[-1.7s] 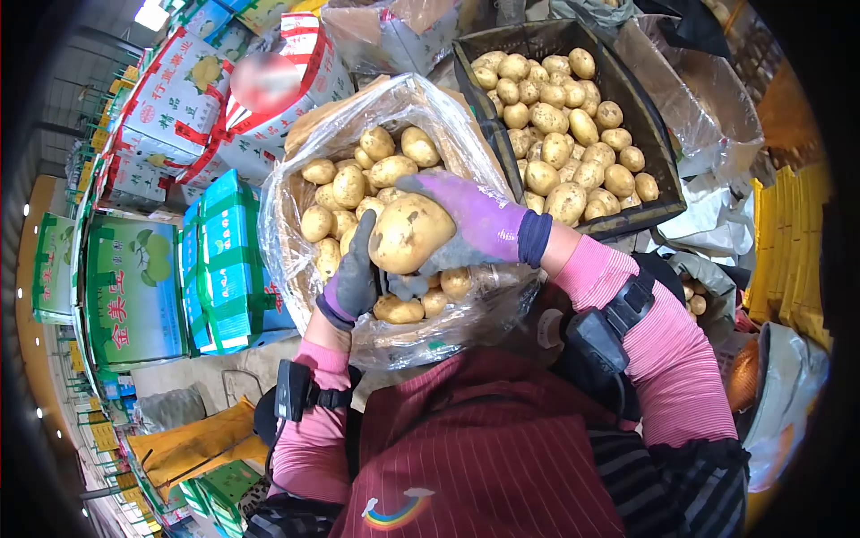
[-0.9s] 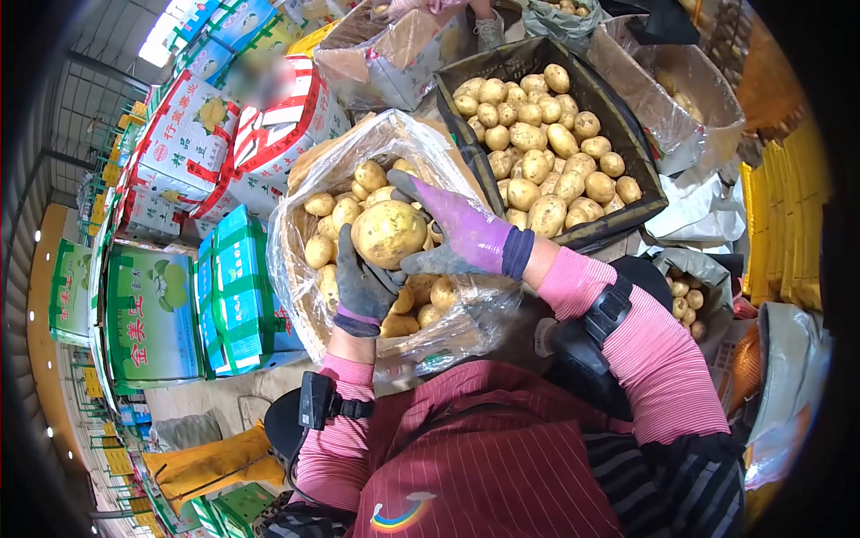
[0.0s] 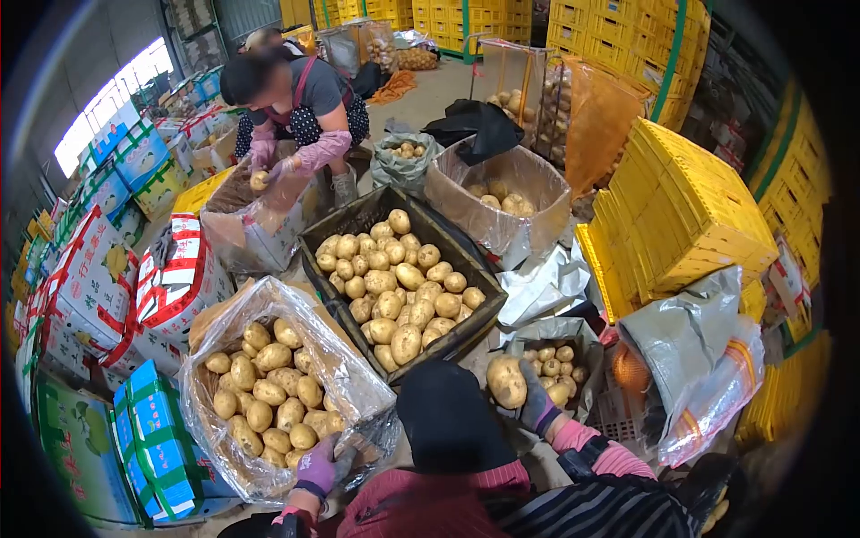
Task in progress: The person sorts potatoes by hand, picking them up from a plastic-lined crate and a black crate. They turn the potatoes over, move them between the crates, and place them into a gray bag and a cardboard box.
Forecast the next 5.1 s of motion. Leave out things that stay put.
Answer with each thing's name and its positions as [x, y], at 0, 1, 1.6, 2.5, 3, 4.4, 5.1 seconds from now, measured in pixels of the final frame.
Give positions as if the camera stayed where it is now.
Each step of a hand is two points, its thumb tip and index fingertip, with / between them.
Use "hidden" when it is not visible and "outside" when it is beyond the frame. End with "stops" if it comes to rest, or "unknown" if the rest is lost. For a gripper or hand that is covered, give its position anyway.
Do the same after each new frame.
long speckled potato: hidden hidden hidden hidden hidden [295, 406] [277, 380]
left hand: [353, 452]/[337, 435] [352, 451]/[337, 434] [279, 381]/[274, 370] [274, 344]/[278, 336] [326, 376]/[309, 365] [286, 418]/[284, 391] [254, 403]/[305, 403]
right hand: [527, 355]/[502, 361] [301, 272]/[290, 263] [290, 292]/[288, 289] [303, 305]/[304, 300] [331, 271]/[329, 273] [306, 380]/[295, 356] [286, 397]/[271, 383]

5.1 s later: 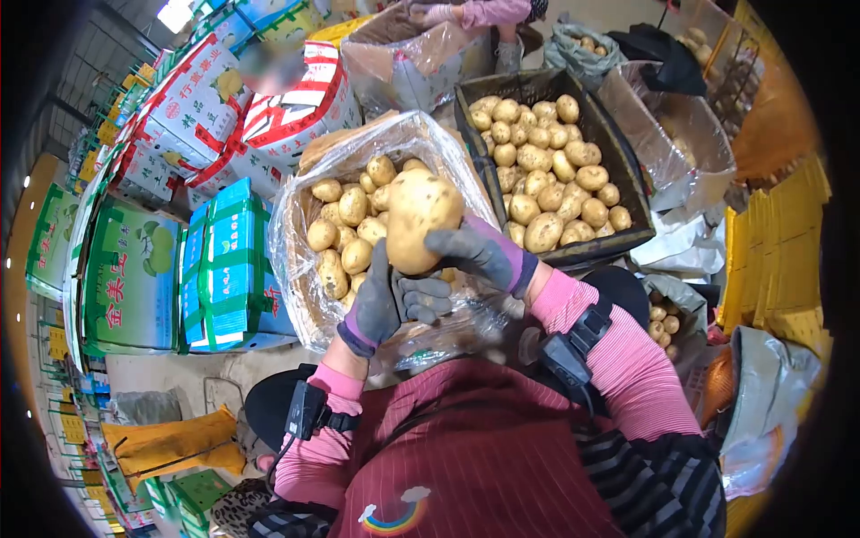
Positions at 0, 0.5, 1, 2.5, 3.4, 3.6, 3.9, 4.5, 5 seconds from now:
long speckled potato: [422, 218] [652, 238] [724, 165] hidden hidden hidden hidden hidden hidden
large oval potato: hidden hidden hidden hidden [398, 316] [393, 292] [396, 254] [443, 217] [633, 233]
left hand: [374, 240]/[435, 257] [426, 327]/[419, 317] [440, 333]/[424, 314] [401, 297]/[400, 270] [398, 314]/[398, 306] [385, 272]/[400, 283] [358, 238]/[399, 253] [395, 253]/[409, 252] [436, 310]/[431, 298]
right hand: [433, 243]/[407, 220] [692, 240]/[646, 207] [732, 187]/[713, 164] [423, 190]/[423, 173] [418, 209]/[419, 187] [414, 230]/[412, 201] [401, 271]/[386, 227] [457, 192]/[436, 202] [662, 235]/[632, 223]

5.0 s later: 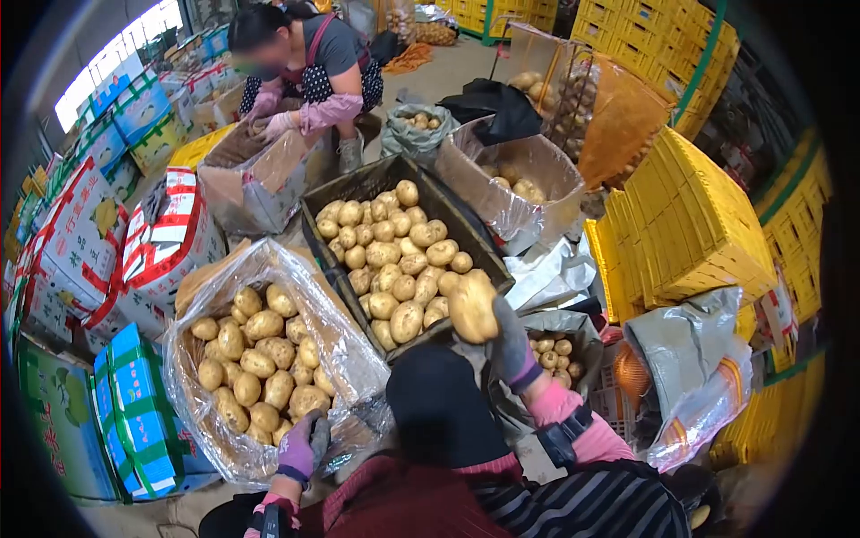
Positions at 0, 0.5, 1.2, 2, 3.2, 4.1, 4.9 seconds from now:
large oval potato: [473, 305] [581, 1] hidden hidden hidden hidden hidden
oblong tan potato: hidden hidden hidden hidden [293, 388] [429, 237] [464, 262]
left hand: [326, 423]/[320, 413] [324, 423]/[314, 414] [322, 418]/[311, 409] [330, 423]/[328, 414] [242, 379]/[285, 376] [248, 380]/[258, 372] [245, 370]/[257, 368]
right hand: [499, 298]/[471, 295] [558, 113]/[534, 114] [287, 287]/[286, 271] [275, 320]/[274, 302] [281, 389]/[271, 360] [416, 270]/[416, 250] [316, 350]/[307, 325]

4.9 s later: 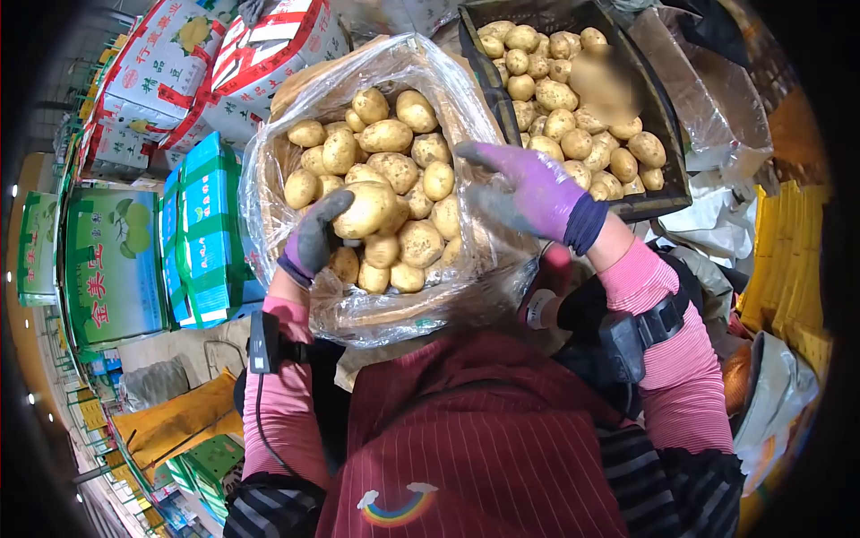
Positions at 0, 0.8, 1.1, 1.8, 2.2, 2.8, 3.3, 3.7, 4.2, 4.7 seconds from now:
smooth pale yellow potato: [363, 208] [613, 102] [617, 129] stops
left hand: [348, 194]/[365, 191] [415, 287]/[435, 265] [416, 289]/[429, 263] [430, 287]/[442, 272] [429, 283]/[437, 273] [408, 225]/[422, 220] [454, 71]/[462, 64] [427, 28]/[422, 27] [432, 28]/[429, 27] [430, 26]/[429, 25]
right hand: [470, 191]/[463, 149] [526, 90]/[512, 90] [500, 106]/[491, 103] [460, 143]/[460, 123] [451, 173]/[447, 144] [415, 216]/[404, 161] [573, 78]/[566, 86] [538, 62]/[533, 58] [530, 66]/[522, 52] [498, 91]/[483, 75]

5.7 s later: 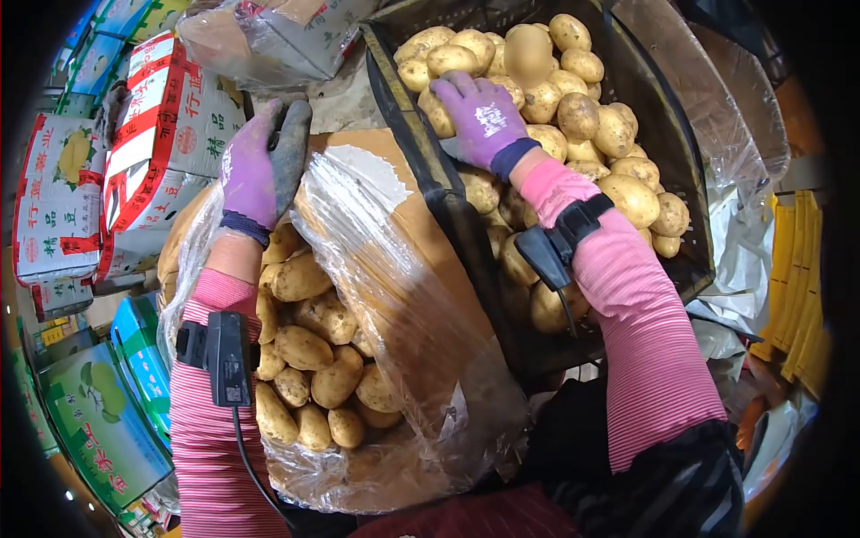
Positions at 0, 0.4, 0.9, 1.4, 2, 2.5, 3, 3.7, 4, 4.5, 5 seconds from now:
large lumpy potato: [446, 108] [533, 93] [530, 85] [491, 62] [587, 175] hidden hidden hidden hidden hidden hidden
left hand: [294, 115]/[294, 103] [296, 110]/[299, 102] [297, 110]/[299, 100] [297, 111]/[297, 103] [288, 124]/[263, 99] [416, 338]/[371, 279] [407, 329]/[375, 273] [346, 208]/[299, 161] [337, 217]/[312, 164] stops
right hand: [445, 136]/[437, 87] [564, 77]/[523, 86] [585, 81]/[534, 79] [467, 81]/[505, 34] [607, 185]/[593, 138] unknown

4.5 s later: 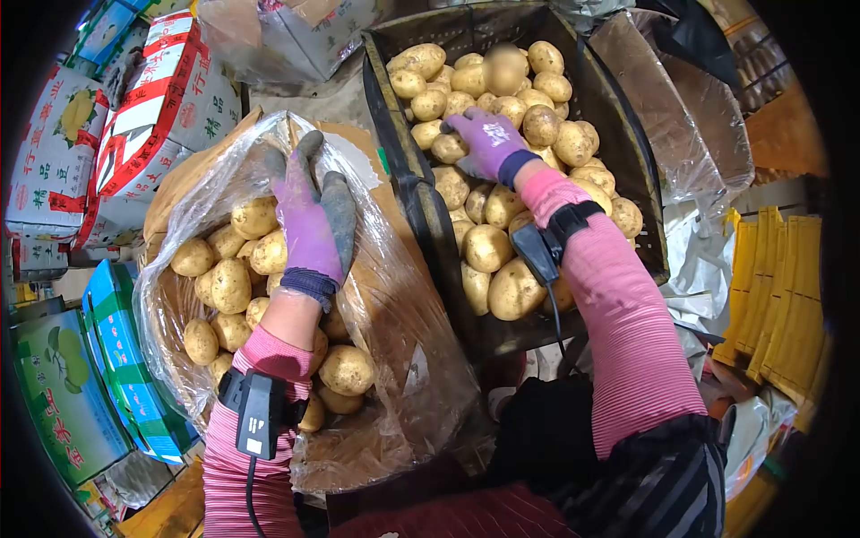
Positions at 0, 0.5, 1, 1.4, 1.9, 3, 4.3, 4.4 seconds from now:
round brownish potato: hidden hidden hidden [441, 148] [566, 175] hidden hidden hidden
right hand: [464, 152]/[455, 131] [449, 154]/[450, 114] [453, 154]/[461, 127] [433, 173]/[435, 133] [559, 218]/[559, 135] [812, 176]/[797, 133] [542, 76]/[544, 66] [524, 99]/[524, 83]

